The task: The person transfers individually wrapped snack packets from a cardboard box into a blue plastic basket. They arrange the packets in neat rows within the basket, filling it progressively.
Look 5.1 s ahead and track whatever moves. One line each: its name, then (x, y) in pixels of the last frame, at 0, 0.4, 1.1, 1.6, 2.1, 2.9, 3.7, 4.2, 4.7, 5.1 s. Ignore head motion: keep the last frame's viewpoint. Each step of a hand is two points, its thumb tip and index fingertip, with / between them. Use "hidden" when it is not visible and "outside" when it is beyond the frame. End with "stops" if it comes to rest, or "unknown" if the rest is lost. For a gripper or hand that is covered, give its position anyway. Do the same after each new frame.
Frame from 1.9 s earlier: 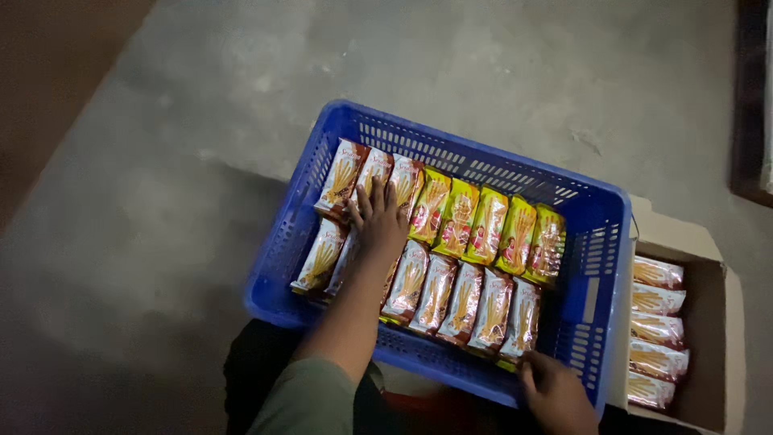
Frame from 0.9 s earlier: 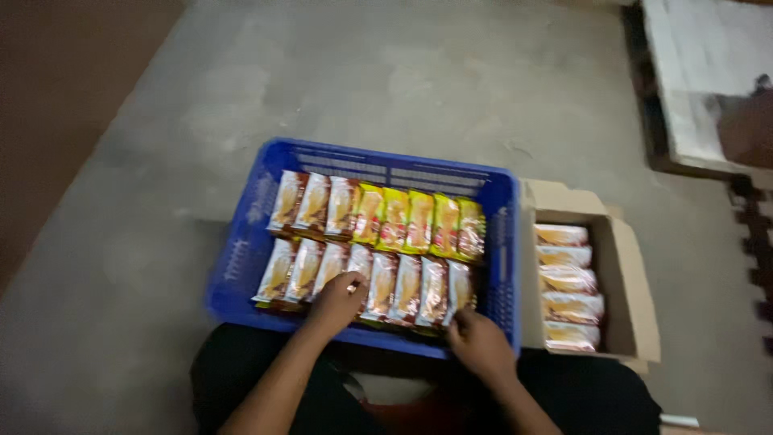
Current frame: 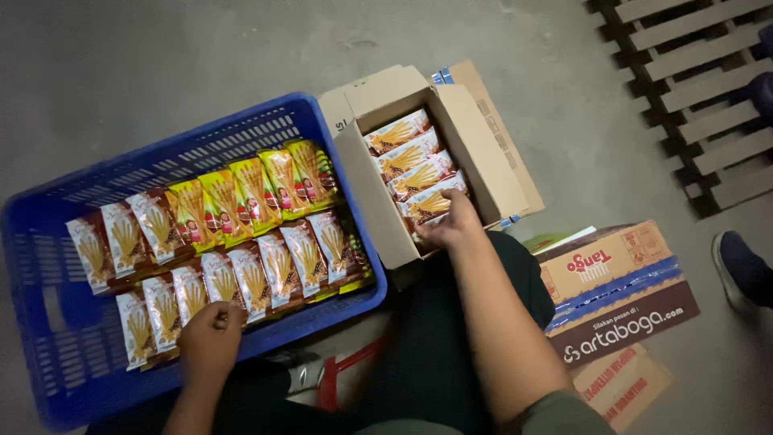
white and brown snack packet: (434, 201) (433, 193) (380, 208) (289, 300) (221, 271) (189, 214) (193, 215) (179, 217) (194, 211) (179, 214)
left hand: (236, 310)/(240, 315) (235, 309)/(239, 315) (232, 307)/(236, 311) (274, 344)/(274, 327) (217, 298)/(223, 302) (189, 231)/(188, 246) (189, 238)/(176, 224) (192, 233)/(163, 217) (224, 234)/(186, 216) (204, 231)/(176, 214)
right hand: (442, 192)/(441, 206) (430, 195)/(424, 205) (386, 204)/(382, 204) (288, 295)/(290, 298) (292, 297)/(295, 284) (326, 286)/(328, 284) stops

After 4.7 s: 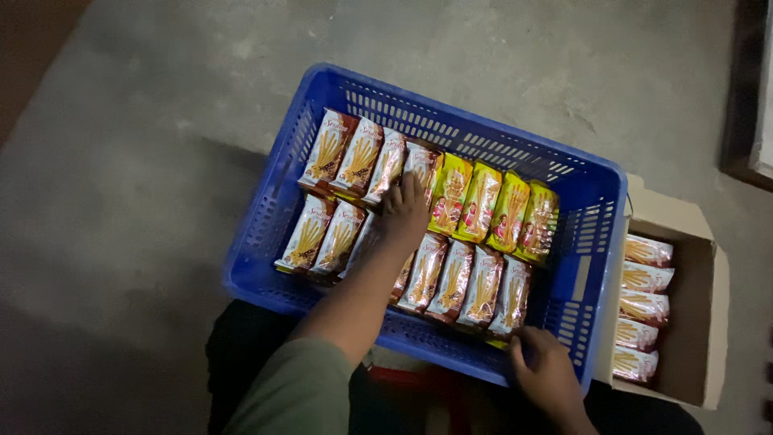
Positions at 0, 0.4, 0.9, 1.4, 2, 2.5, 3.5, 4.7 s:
white and brown snack packet: (645, 307) (645, 307) (645, 307) (645, 307) (645, 307) (650, 304) (593, 344) (447, 196)
left hand: (424, 209)/(414, 174) (429, 201)/(416, 168) (426, 235)/(420, 205) (461, 333)/(447, 320) (465, 328)/(451, 327) (448, 317)/(441, 320) (472, 338)/(466, 325) (440, 217)/(418, 210)
right hand: (513, 341)/(508, 338) (515, 340)/(509, 339) (515, 339)/(513, 346) (519, 348)/(524, 346) (674, 325)/(652, 325) (662, 312)/(655, 319) (597, 349)/(585, 341) (510, 353)/(515, 361)

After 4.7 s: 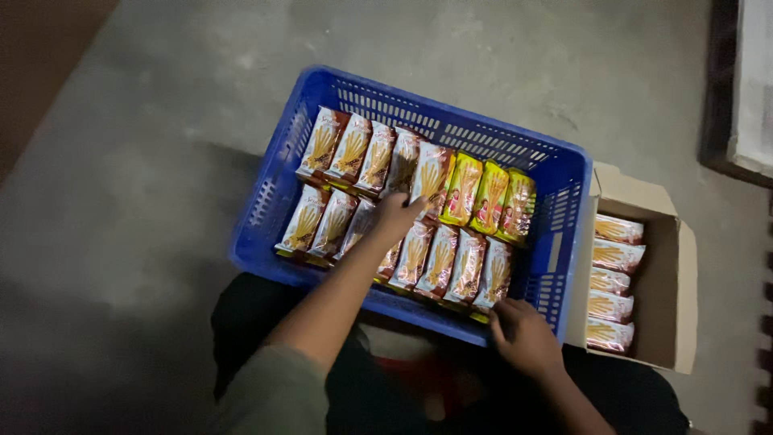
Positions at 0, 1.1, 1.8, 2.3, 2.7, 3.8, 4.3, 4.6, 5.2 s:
left hand: (425, 197)/(406, 194) (412, 188)/(411, 193) (424, 212)/(444, 175) (438, 204)/(431, 170) (438, 203)/(425, 167) (434, 286)/(428, 286) (428, 278)/(425, 280) (419, 272)/(416, 277) (417, 271)/(416, 274)
right hand: (489, 316)/(494, 324) (495, 316)/(491, 311) (497, 318)/(495, 315) (497, 316)/(495, 314) (498, 317)/(496, 317) (535, 319)/(533, 331) (641, 275)/(625, 273) (626, 268)/(609, 265) (626, 249)/(627, 265)

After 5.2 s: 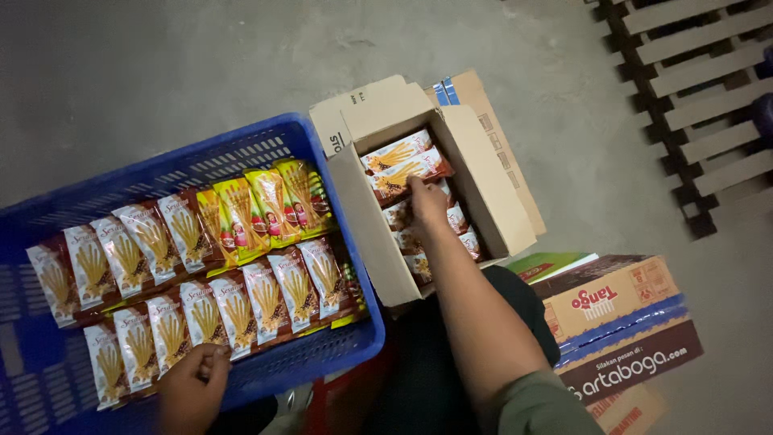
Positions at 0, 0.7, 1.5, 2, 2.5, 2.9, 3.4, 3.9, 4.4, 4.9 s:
white and brown snack packet: (408, 175) (355, 248) (253, 362) (221, 239) (222, 226) stops
left hand: (221, 352)/(226, 353) (223, 360)/(224, 365) (242, 401)/(244, 384) (220, 264)/(219, 287) (209, 247)/(215, 264) (242, 253)/(217, 222) (243, 247)/(214, 217) (206, 284)/(200, 267) (238, 375)/(243, 369) (237, 364)/(244, 366)
right hand: (410, 176)/(417, 192) (362, 248)/(357, 247) (285, 354)/(284, 346) (306, 345)/(316, 329) (315, 338)/(318, 325) (316, 337)/(316, 327) (318, 335)/(325, 328) (305, 336)/(318, 330) (310, 339)/(325, 342) (381, 271)/(378, 281)

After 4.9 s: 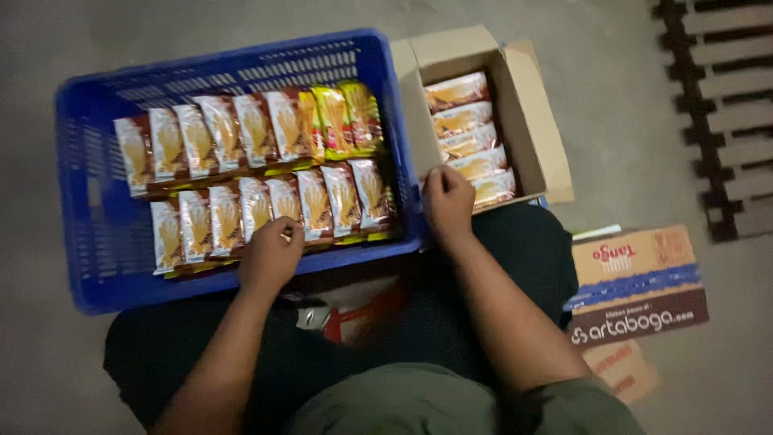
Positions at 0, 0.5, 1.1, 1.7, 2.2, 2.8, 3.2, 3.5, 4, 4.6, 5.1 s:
white and brown snack packet: hidden hidden hidden hidden hidden (473, 160) (458, 158) (484, 109) (381, 217) (305, 199) (307, 114)
left hand: (297, 228)/(300, 235) (303, 225)/(305, 229) (300, 227)/(303, 239) (295, 234)/(302, 236) (292, 233)/(300, 235) (296, 230)/(302, 236) (297, 229)/(303, 233) (299, 223)/(303, 228) (320, 239)/(325, 232) (300, 226)/(300, 225) (310, 142)/(309, 155)
right hand: (433, 170)/(428, 181) (525, 144)/(517, 146) (478, 100)/(465, 111) (516, 174)/(515, 182) (498, 161)/(492, 162) (484, 150)/(490, 151) (462, 168)/(474, 168) (484, 123)/(483, 124) (390, 227)/(395, 233) (397, 188)/(418, 165) (398, 182)/(423, 173)

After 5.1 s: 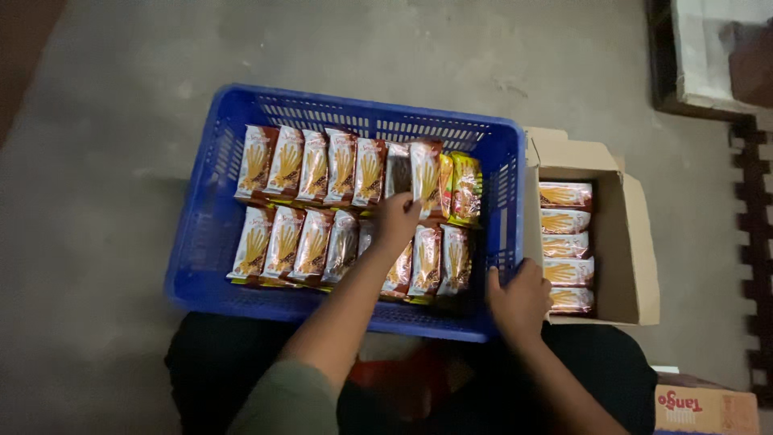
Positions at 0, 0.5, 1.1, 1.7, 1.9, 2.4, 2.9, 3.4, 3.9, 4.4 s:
left hand: (418, 203)/(414, 215) (418, 192)/(416, 206) (422, 194)/(412, 191) (429, 211)/(430, 187) (426, 208)/(429, 186) (416, 203)/(420, 188) (419, 301)/(414, 296) (405, 295)/(399, 304) (389, 286)/(388, 295) (381, 297)/(379, 307)
right hand: (494, 269)/(519, 268) (493, 270)/(516, 276) (491, 273)/(514, 277) (491, 273)/(514, 274) (493, 272)/(514, 273) (495, 271)/(512, 274) (498, 276)/(510, 272) (550, 234)/(544, 245) (567, 203)/(557, 209) (567, 185)/(572, 197)

